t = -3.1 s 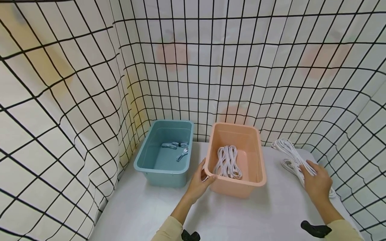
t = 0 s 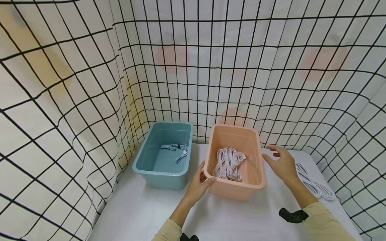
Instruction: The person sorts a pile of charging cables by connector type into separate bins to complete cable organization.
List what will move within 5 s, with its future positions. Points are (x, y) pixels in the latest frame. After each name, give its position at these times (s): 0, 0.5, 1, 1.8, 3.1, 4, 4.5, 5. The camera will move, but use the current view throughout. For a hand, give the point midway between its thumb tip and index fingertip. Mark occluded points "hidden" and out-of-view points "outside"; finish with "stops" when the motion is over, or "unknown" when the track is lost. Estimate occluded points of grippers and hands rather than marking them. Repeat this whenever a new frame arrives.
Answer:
coiled white charging cable: (305, 181) (305, 181) (305, 181) (305, 181) (295, 177) (295, 173) (294, 163) (294, 156)
right hand: (268, 150) (276, 151) (292, 157) (312, 179) (312, 193) (305, 178) (306, 170) (305, 162)

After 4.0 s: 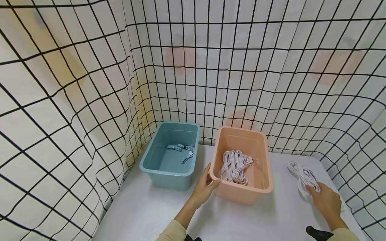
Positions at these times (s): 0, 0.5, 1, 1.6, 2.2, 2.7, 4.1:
coiled white charging cable: (304, 178) (304, 169) (303, 161) (287, 149) (269, 146) (255, 144) (234, 166)
right hand: (315, 184) (315, 176) (315, 167) (301, 156) (282, 151) (267, 148) (258, 152)

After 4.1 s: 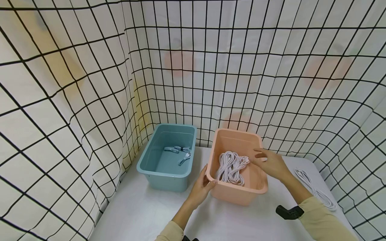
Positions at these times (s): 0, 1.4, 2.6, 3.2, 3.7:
right hand: (253, 153) (287, 159) (309, 169) (313, 176) (315, 183)

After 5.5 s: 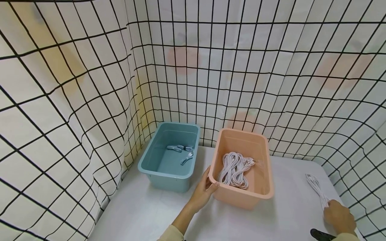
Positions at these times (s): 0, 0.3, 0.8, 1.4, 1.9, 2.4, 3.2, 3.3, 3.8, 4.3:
slim white charging cable bundle: hidden (321, 193) (326, 186) (323, 176) (317, 169) (310, 160) (295, 150) (293, 149) (278, 146) (262, 144)

